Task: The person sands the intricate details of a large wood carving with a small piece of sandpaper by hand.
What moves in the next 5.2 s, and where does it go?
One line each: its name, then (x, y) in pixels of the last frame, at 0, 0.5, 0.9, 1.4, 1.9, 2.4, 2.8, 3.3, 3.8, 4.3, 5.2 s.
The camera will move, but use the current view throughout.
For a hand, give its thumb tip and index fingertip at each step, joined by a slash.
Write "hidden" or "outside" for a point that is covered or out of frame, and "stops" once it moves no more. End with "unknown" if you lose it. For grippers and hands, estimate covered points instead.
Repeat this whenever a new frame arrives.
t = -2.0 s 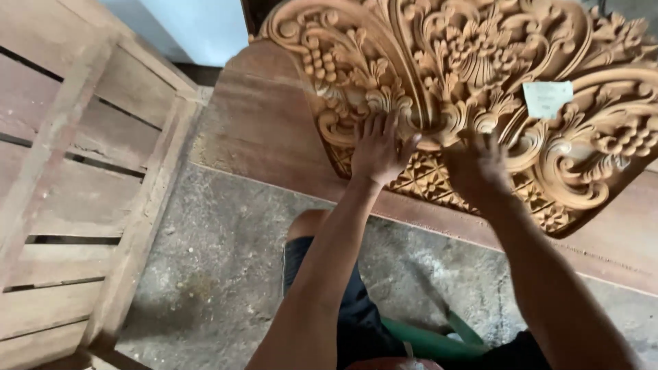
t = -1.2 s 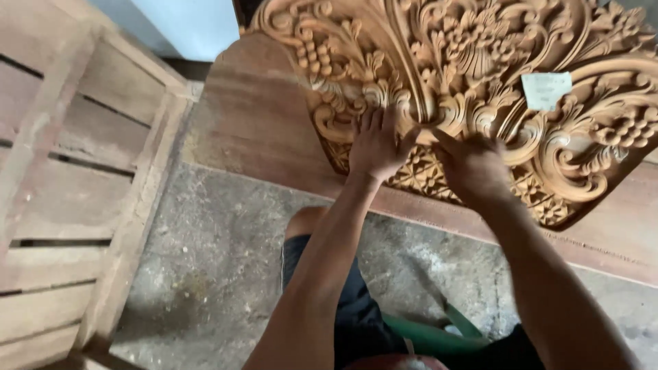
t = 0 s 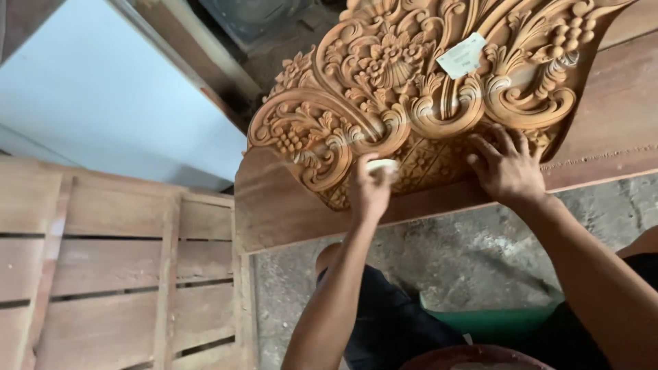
small folded sandpaper piece: (381, 166) (383, 183) (384, 195) (393, 189) (401, 183) (401, 192) (389, 189) (342, 163) (305, 166) (322, 176) (364, 137)
left hand: (388, 167)/(380, 162) (393, 182)/(383, 179) (385, 193)/(376, 191) (398, 189)/(385, 190) (403, 183)/(391, 180) (407, 188)/(393, 187) (393, 184)/(382, 183) (350, 158)/(346, 160) (313, 162)/(309, 153) (323, 168)/(320, 163) (336, 137)/(342, 136)
right hand: (464, 162)/(466, 145) (450, 166)/(461, 138) (453, 166)/(461, 139) (456, 166)/(464, 138) (456, 164)/(463, 136) (457, 167)/(464, 138) (458, 168)/(468, 137) (456, 166)/(467, 135) (457, 163)/(466, 131) (455, 165)/(465, 132) (354, 137)/(354, 127)

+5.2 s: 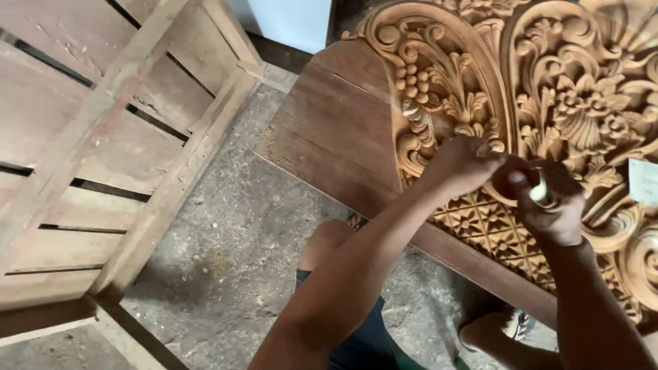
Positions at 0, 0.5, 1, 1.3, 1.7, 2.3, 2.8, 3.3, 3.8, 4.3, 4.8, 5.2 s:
small folded sandpaper piece: (524, 182) (482, 220) (487, 188) (471, 211) (488, 206) (460, 162) (421, 204) (416, 241) (445, 244) (456, 229) (462, 216) (484, 249)
left hand: (496, 155)/(490, 154) (466, 127)/(448, 104) (420, 141)/(407, 113) (415, 141)/(404, 110) (413, 141)/(403, 108) (411, 134)/(398, 107) (385, 130)/(372, 111) (396, 131)/(377, 112) (404, 130)/(383, 110) (409, 133)/(387, 114) (410, 132)/(389, 112) (414, 134)/(391, 110)
right hand: (519, 176)/(517, 159) (482, 208)/(476, 185) (498, 194)/(493, 172) (480, 204)/(474, 191) (488, 208)/(482, 180) (464, 180)/(469, 169) (423, 195)/(417, 175) (408, 241)/(413, 230) (436, 240)/(433, 214) (446, 206)/(442, 178) (491, 211)/(479, 210) (492, 248)/(498, 219)

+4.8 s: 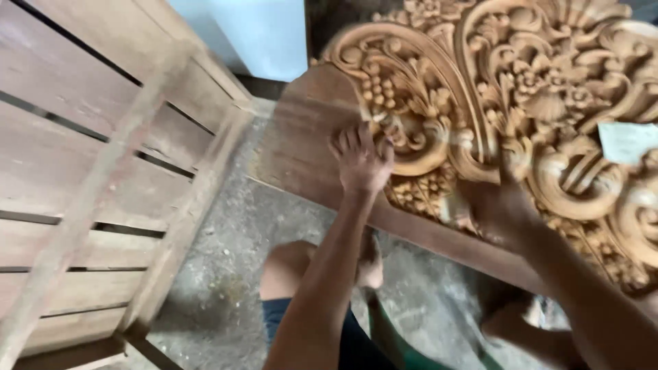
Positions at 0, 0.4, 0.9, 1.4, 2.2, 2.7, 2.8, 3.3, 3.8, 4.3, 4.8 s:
small folded sandpaper piece: (450, 209) (472, 238) (497, 270) (532, 304) (530, 237) (530, 203) (528, 207) (522, 229) (516, 250) (508, 257) (576, 223)
left hand: (389, 135)/(367, 120) (395, 136)/(370, 117) (499, 249)/(478, 251) (546, 323)/(544, 306) (482, 191)/(491, 185) (530, 224)/(540, 225) (530, 242)/(542, 244) (534, 265)/(572, 270) (512, 264)/(543, 272) (493, 257)/(528, 274) (584, 306)/(611, 258)
right hand: (477, 201)/(467, 201) (480, 236)/(481, 207) (504, 281)/(506, 266) (532, 307)/(545, 287) (535, 283)/(552, 245) (586, 273)/(606, 238) (603, 270)/(625, 242) (629, 279)/(652, 249) (631, 274)/outside (625, 284)/(657, 256) (590, 252)/(577, 233)

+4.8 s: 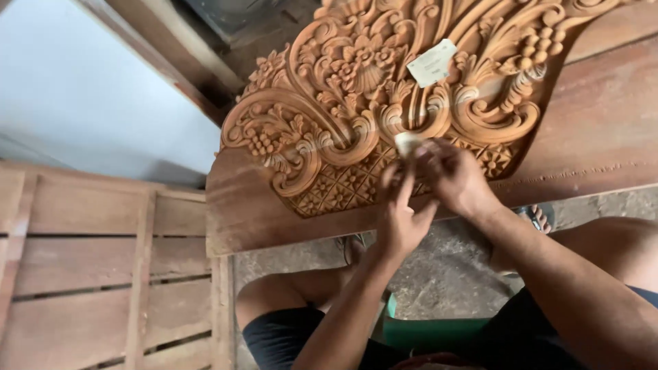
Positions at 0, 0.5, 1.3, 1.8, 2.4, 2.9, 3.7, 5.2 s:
left hand: (436, 200)/(410, 158) (357, 173)/(337, 152) (360, 169)/(341, 149) (357, 168)/(342, 149) (350, 164)/(329, 148) (350, 162)/(326, 148) (358, 166)/(337, 149) (360, 163)/(337, 149)
right hand: (421, 158)/(424, 148) (428, 176)/(436, 168) (459, 174)/(460, 169) (416, 169)/(427, 167) (402, 178)/(405, 170) (388, 170)/(397, 170) (380, 168)/(376, 162) (417, 156)/(419, 157)

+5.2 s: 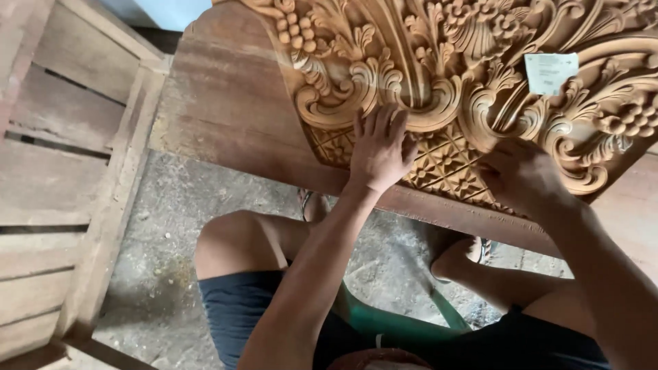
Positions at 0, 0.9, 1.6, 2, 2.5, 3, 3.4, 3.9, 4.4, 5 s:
small folded sandpaper piece: hidden hidden hidden hidden hidden hidden hidden (485, 190) (490, 169) (494, 148)
left hand: (414, 140)/(400, 110) (351, 131)/(335, 105) (346, 125)/(329, 102) (346, 124)/(329, 99) (344, 123)/(326, 99) (324, 117)/(314, 97) (305, 120)/(302, 100) (372, 129)/(361, 110) (506, 232)/(524, 189) (480, 155)/(497, 136)
right hand: (479, 167)/(479, 168) (467, 142)/(465, 141) (388, 138)/(399, 139) (382, 129)/(388, 133) (384, 135)/(389, 127) (360, 145)/(363, 136) (345, 144)/(325, 130) (489, 153)/(497, 160) (515, 201)/(509, 201) (594, 188)/(587, 194)

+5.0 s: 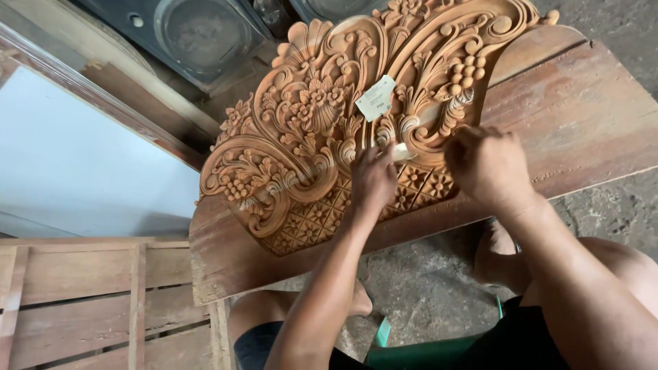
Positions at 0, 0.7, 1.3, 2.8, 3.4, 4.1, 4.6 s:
small folded sandpaper piece: (399, 152) (412, 157) hidden hidden (402, 175) (410, 159) (447, 137)
left hand: (392, 165)/(395, 143) (416, 169)/(412, 159) (415, 199)/(413, 187) (411, 206)/(423, 191) (397, 171)/(400, 163) (407, 151)/(417, 165) (379, 113)/(371, 105)
right hand: (452, 145)/(457, 150) (453, 130)/(459, 132) (496, 129)/(501, 125) (483, 126)/(490, 124) (434, 155)/(442, 140) (401, 174)/(394, 144) (434, 148)/(437, 133)

